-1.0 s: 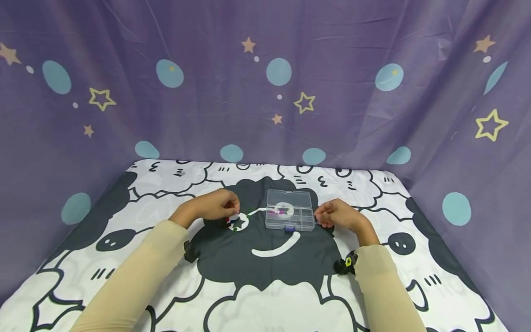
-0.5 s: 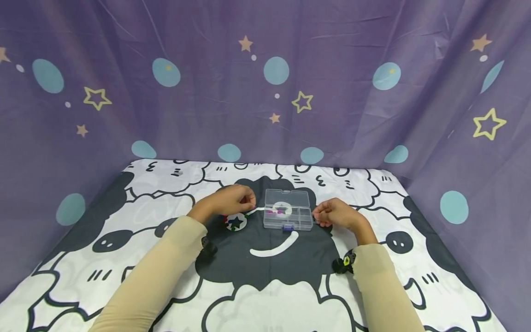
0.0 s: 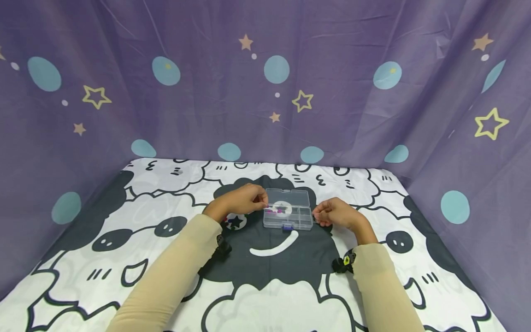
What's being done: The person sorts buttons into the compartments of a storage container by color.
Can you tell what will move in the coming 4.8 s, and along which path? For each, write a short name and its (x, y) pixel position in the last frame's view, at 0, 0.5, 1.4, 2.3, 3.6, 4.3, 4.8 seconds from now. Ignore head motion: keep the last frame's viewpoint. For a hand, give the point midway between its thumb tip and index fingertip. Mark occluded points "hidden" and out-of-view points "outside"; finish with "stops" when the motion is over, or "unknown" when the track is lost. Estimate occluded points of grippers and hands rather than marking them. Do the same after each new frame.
left hand: (260, 206) (265, 209) (259, 207) (223, 208) (217, 212) (211, 208) (215, 206)

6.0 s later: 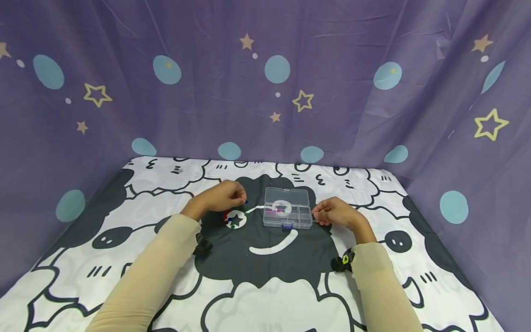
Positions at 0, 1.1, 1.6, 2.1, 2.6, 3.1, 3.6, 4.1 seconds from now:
blue button: (246, 202) (274, 202) (285, 206) (290, 210) (289, 222) stops
left hand: (239, 202) (267, 202) (277, 206) (282, 210) (283, 213) (276, 211) (258, 206) (234, 206)

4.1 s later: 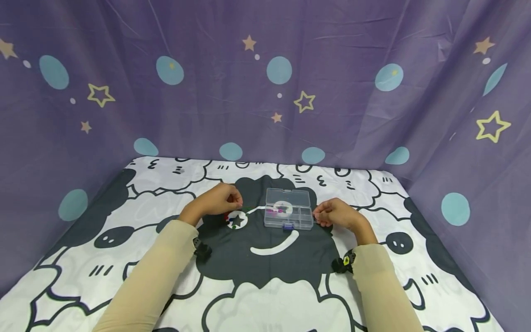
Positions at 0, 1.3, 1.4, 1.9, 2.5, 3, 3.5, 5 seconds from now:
blue button: (221, 215) (221, 215) (221, 215) (223, 214) (222, 212) (224, 207) (230, 205) (268, 203)
left hand: (235, 206) (213, 215) (213, 215) (215, 215) (213, 214) (216, 207) (224, 204) (261, 203)

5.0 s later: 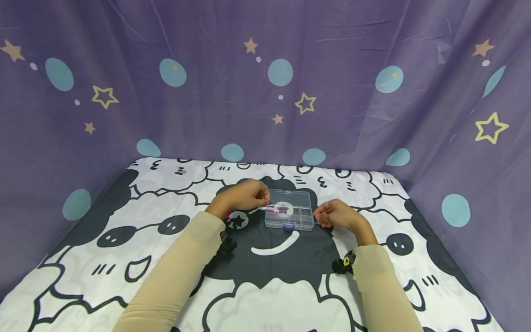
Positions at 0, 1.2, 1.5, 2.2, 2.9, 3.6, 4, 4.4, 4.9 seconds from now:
blue button: (269, 203) (292, 212) (290, 223) (290, 223) hidden hidden hidden hidden hidden
left hand: (262, 203) (284, 214) (285, 215) (283, 212) (252, 205) (226, 213) (224, 218) stops

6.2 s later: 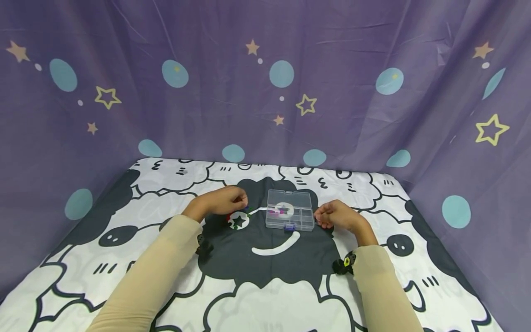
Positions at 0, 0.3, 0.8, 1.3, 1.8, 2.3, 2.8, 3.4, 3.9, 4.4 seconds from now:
blue button: (246, 206) (252, 205) (263, 207) (275, 208) (287, 211) (293, 214) (292, 222) stops
left hand: (239, 206) (245, 205) (257, 206) (269, 208) (280, 211) (285, 215) (282, 213) (255, 206) (233, 199) (221, 199)

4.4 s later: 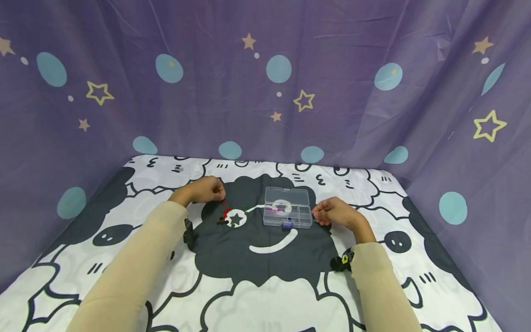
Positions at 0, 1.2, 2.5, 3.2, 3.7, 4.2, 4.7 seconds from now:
red button: (224, 202) (224, 203) (228, 202) (241, 200) (255, 199) (271, 201) (269, 217)
left hand: (217, 197) (216, 204) (221, 202) (234, 200) (248, 199) (263, 202) (266, 207)

